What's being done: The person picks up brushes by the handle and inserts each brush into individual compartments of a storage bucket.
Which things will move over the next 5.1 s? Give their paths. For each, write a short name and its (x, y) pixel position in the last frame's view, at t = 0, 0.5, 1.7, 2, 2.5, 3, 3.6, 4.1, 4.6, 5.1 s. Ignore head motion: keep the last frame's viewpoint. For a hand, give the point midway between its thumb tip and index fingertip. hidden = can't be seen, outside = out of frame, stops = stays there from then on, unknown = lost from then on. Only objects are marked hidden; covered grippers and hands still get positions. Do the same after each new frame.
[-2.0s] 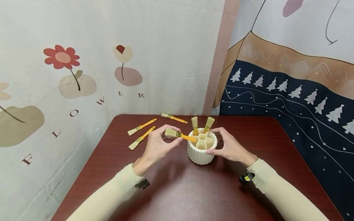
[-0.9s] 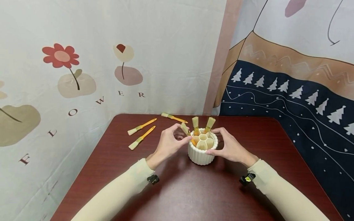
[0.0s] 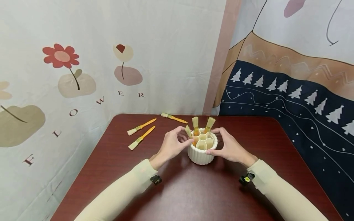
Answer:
left hand: (187, 138) (187, 138) (165, 135) (156, 134) (145, 134) (139, 136) (136, 138) stops

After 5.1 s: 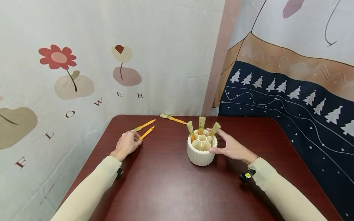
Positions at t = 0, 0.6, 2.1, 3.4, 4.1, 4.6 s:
yellow-handled brush: (141, 138) (141, 137) (159, 132) (171, 138) (177, 137) (181, 132)
left hand: (135, 140) (135, 138) (152, 134) (162, 140) (170, 136) (174, 131)

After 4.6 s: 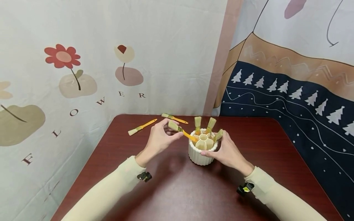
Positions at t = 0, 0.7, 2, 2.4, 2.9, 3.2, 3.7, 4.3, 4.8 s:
yellow-handled brush: (182, 131) (189, 132) (192, 130) stops
left hand: (176, 130) (186, 135) (171, 132) (150, 126) (137, 126) (134, 127) (134, 128) (133, 128) (133, 124)

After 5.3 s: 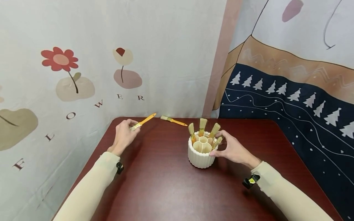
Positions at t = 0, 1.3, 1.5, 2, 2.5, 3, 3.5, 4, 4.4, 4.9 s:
yellow-handled brush: (142, 123) (157, 127) (161, 128) (170, 133) (176, 136) (181, 140) (186, 138) (190, 138) stops
left hand: (133, 126) (149, 127) (152, 128) (161, 133) (168, 136) (175, 141) (182, 138) (187, 139) stops

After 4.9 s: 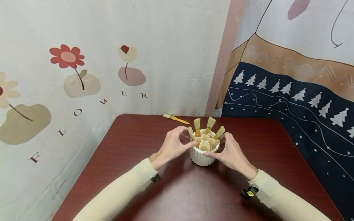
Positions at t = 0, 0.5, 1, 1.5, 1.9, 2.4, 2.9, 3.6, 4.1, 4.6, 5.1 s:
yellow-handled brush: (176, 118) (176, 118) (176, 118) (176, 119) (176, 119) (175, 122) (174, 125) (174, 126) (172, 124) (167, 122) (165, 123)
left hand: (189, 138) (175, 130) (171, 125) (172, 123) (172, 122) (170, 126) (167, 127) (165, 127) (164, 126) (159, 124) (156, 125)

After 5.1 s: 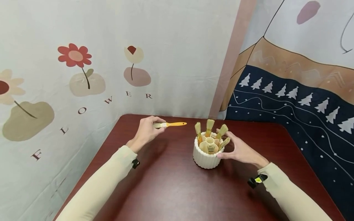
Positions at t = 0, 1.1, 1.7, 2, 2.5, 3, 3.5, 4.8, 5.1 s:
yellow-handled brush: (170, 125) (173, 130) (177, 131) (177, 130) (180, 129) (183, 130) (187, 134) (192, 136) (193, 137)
left hand: (160, 126) (168, 130) (173, 130) (173, 129) (174, 129) (178, 130) (182, 133) (188, 136) (188, 136)

